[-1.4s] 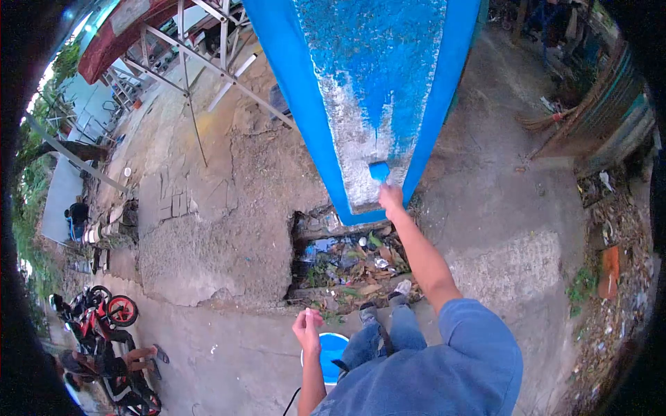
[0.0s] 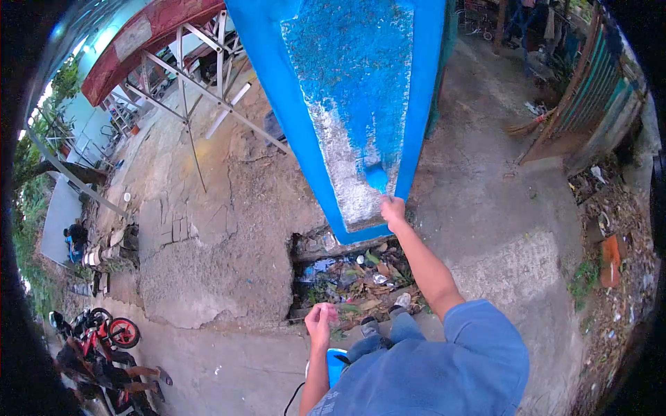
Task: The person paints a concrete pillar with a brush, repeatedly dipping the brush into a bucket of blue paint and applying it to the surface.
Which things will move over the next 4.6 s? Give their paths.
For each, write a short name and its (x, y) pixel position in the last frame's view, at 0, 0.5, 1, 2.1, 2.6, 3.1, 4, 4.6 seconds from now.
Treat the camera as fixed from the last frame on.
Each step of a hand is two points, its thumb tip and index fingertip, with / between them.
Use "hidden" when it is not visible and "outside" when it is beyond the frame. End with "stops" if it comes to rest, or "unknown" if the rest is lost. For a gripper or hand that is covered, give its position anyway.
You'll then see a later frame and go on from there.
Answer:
blue paintbrush: (379, 181) (375, 126) (381, 165) (371, 146) (379, 168) (383, 153) (385, 166) (383, 148)
left hand: (325, 305)/(332, 306) (326, 296)/(337, 299) (362, 269)/(373, 270) (323, 277)/(336, 279) (357, 246)/(368, 248) (351, 257)/(364, 260) (347, 255)/(360, 257) (342, 257)/(354, 258)
right hand: (383, 195)/(381, 202) (382, 143)/(378, 154) (387, 179)/(386, 186) (379, 163)/(376, 167) (386, 178)/(385, 185) (393, 174)/(397, 168) (394, 187)/(399, 184) (394, 170)/(397, 166)

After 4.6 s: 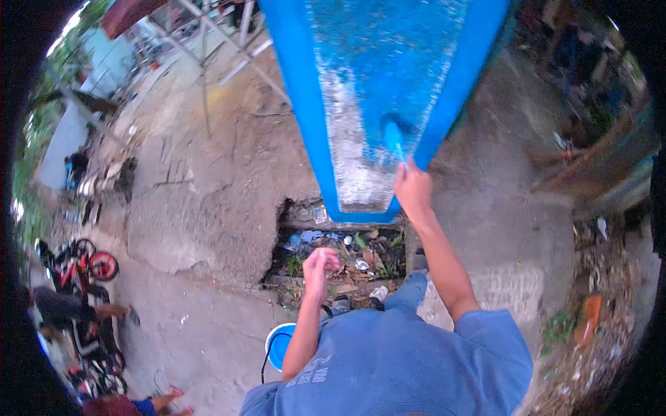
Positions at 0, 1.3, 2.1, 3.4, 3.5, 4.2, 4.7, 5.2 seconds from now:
blue paintbrush: (395, 140) (339, 265) (295, 334) (296, 284) (313, 259) (377, 182) (362, 124) (343, 71)
left hand: (319, 249)/(332, 253) (356, 283)/(365, 282) (311, 358)/(314, 355) (303, 332)/(309, 329) (308, 315)/(315, 313) (352, 256)/(359, 260) (292, 275)/(305, 276) (300, 266)/(310, 270)
right hand: (402, 168)/(407, 165) (358, 263)/(360, 267) (297, 332)/(300, 329) (310, 285)/(311, 288) (331, 264)/(330, 268) (379, 201)/(377, 206) (362, 131)/(361, 137) (353, 102)/(352, 110)

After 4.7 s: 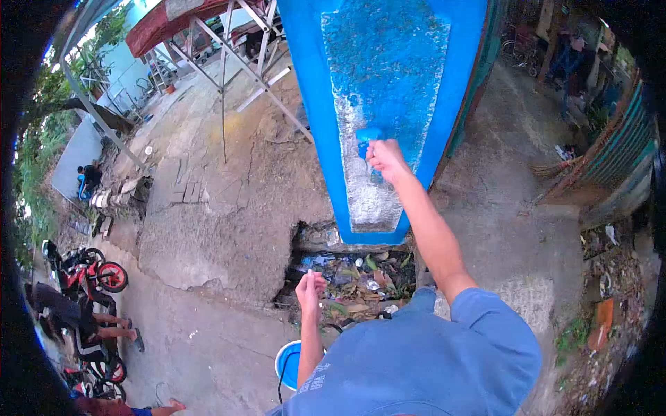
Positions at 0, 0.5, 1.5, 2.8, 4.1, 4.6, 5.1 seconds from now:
blue paintbrush: (369, 138) (354, 94) (366, 173) (364, 187) (340, 109) (344, 115) (348, 116)
left hand: (309, 272)/(320, 275) (316, 264)/(326, 269) (312, 274)/(320, 278) (311, 275)/(320, 280) (301, 264)/(311, 269) (296, 264)/(307, 268) (302, 262)/(312, 267)
right hand: (370, 144)/(369, 149) (361, 119)/(361, 126) (368, 177)/(367, 185) (364, 199)/(360, 208) (346, 141)/(357, 144) (348, 143)/(358, 145) (360, 147)/(368, 147)

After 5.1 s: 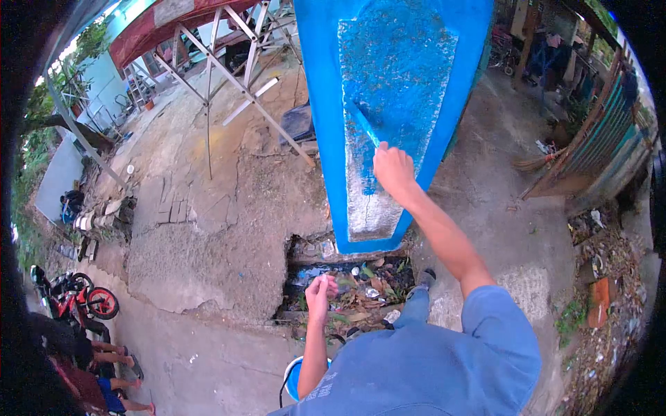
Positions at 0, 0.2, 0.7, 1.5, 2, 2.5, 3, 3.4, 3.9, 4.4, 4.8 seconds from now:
blue paintbrush: (365, 125) (369, 141) (379, 130) (379, 105) (382, 99) (395, 121) (386, 119) (392, 119) (385, 148) (384, 185) (381, 235)
left hand: (324, 276)/(333, 280) (324, 278)/(334, 281) (324, 278)/(334, 279) (330, 265)/(340, 268) (326, 267)/(336, 269) (331, 262)/(342, 264) (332, 270)/(341, 272) (326, 273)/(337, 275) (333, 272)/(343, 275) (337, 276)/(348, 278) (330, 284)/(340, 284)
right hand: (379, 155)/(386, 155) (382, 172)/(387, 169) (393, 155)/(398, 151) (394, 130)/(399, 122) (400, 126)/(402, 119) (406, 143)/(413, 139) (395, 144)/(402, 145) (399, 152)/(405, 154) (392, 175)/(398, 175) (389, 206)/(393, 208) (384, 241)/(383, 245)

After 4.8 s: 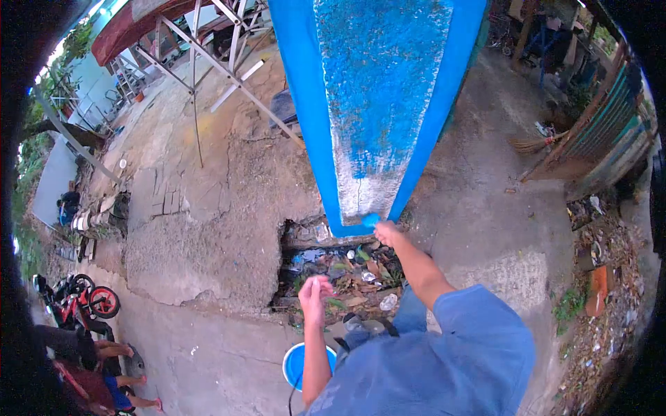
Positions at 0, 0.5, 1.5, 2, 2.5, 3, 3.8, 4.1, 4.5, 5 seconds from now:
blue paintbrush: (373, 222) (359, 202) (363, 198) (348, 133) (345, 156) (351, 151) (374, 278) (390, 334) (358, 341) (320, 358)
left hand: (316, 279)/(326, 278) (317, 273)/(326, 273) (325, 269)/(334, 272) (306, 269)/(317, 269) (294, 278)/(306, 277) (278, 282)/(291, 280) (292, 346)/(304, 343) (295, 373)/(306, 370) (283, 381)/(293, 378) (309, 376)/(314, 375)
right hand: (376, 227)/(375, 231) (361, 206)/(360, 212) (367, 211)/(365, 217) (353, 150)/(349, 161) (350, 175)/(352, 181) (353, 156)/(351, 166) (379, 283)/(378, 293) (393, 337)/(393, 345) (368, 349)/(378, 348) (325, 357)/(330, 354)

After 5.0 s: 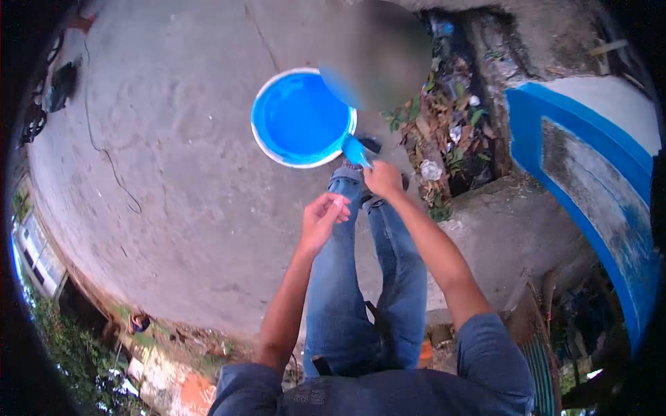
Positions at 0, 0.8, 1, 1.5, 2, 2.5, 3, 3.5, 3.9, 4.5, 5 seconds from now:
blue paintbrush: (357, 154) (345, 111) (363, 119) (598, 369) (609, 347) hidden hidden (647, 269) hidden hidden (641, 245)
left hand: (340, 200)/(346, 203) (315, 152)/(324, 155) (303, 165)/(317, 166) (574, 390)/(564, 375) (584, 377)/(573, 369) (614, 356)/(596, 356) unknown
right hand: (367, 168)/(374, 170) (361, 121)/(365, 125) (389, 142)/(387, 147) (559, 398)/(555, 393) (596, 355)/(592, 354) unknown

